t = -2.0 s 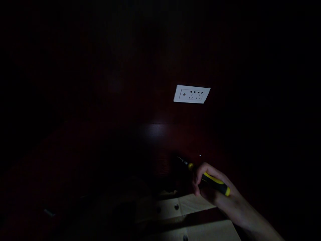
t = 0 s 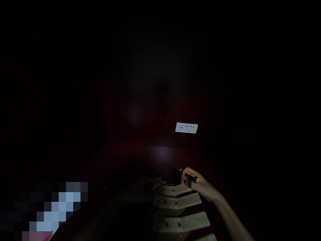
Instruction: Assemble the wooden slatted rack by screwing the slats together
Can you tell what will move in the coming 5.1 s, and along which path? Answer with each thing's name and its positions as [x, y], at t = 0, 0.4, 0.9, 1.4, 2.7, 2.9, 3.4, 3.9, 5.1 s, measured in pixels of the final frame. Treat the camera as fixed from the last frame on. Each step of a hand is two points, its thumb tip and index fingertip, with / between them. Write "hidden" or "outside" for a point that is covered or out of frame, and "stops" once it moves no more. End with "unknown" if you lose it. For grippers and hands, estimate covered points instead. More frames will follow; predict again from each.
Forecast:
wooden slatted rack: [178, 214] [178, 216] [179, 216] [178, 216] [179, 218] [179, 218] [180, 218] [179, 222] [178, 221]
right hand: [185, 185]/[184, 179] [186, 178]/[184, 176] [187, 179]/[186, 177] [184, 184]/[185, 182] [184, 183]/[184, 181] [186, 177]/[185, 179] [191, 169]/[187, 174] [190, 184]/[187, 180] [188, 183]/[182, 184]

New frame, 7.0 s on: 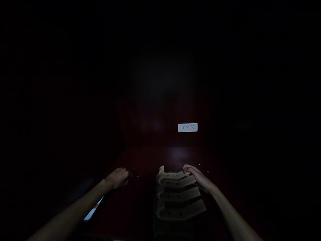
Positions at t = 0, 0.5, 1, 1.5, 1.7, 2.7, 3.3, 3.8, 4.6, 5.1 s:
small metal screw: hidden [170, 165] hidden hidden hidden hidden hidden hidden hidden [167, 173]

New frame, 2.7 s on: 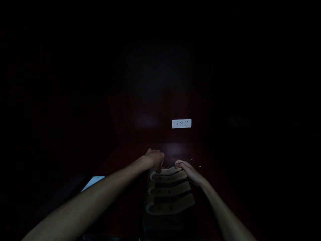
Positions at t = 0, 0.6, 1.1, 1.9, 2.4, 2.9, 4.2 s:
left hand: [159, 173]/[159, 169] [159, 173]/[160, 169] [158, 173]/[159, 168] [162, 172]/[159, 167] [159, 161]/[160, 165] stops
right hand: [178, 165]/[178, 169] [178, 165]/[178, 169] [178, 165]/[178, 169] [177, 164]/[177, 168] [177, 164]/[178, 169] [177, 165]/[178, 169] [187, 155]/[181, 159]

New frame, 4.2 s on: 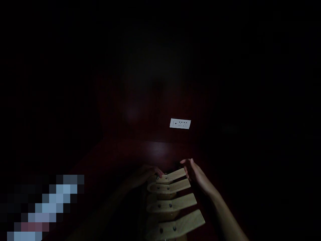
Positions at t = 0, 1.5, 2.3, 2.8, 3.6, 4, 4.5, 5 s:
wooden slatted rack: [170, 204] [169, 199] [169, 196] [169, 197] [168, 201] stops
left hand: [157, 168]/[162, 179] [158, 166]/[160, 178] [158, 165]/[160, 177] [157, 166]/[161, 177] [157, 169]/[157, 177] [156, 169]/[157, 177] [158, 168]/[161, 173] [152, 164]/[155, 176]
right hand: [190, 161]/[181, 164] [164, 164]/[166, 164] [164, 162]/[166, 163] [162, 163]/[164, 164] [160, 167]/[162, 166] stops

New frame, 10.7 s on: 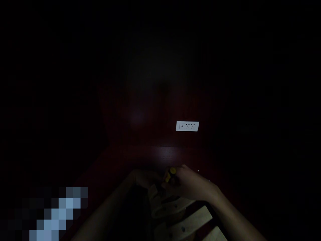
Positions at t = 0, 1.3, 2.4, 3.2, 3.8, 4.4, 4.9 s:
yellow and black screwdriver: [169, 176] [169, 177] [169, 176] [168, 176] [169, 176] [159, 175] [162, 182]
left hand: [157, 194]/[160, 190] [160, 198]/[162, 190] [157, 196]/[160, 190] [157, 194]/[159, 191] [157, 194]/[158, 191] [165, 189]/[165, 187] [162, 189]/[166, 189]
right hand: [167, 187]/[166, 185] [165, 187]/[163, 184] [165, 188]/[164, 185] [164, 187]/[165, 185] [164, 185]/[161, 180] [165, 176]/[153, 165] [163, 179]/[163, 178]

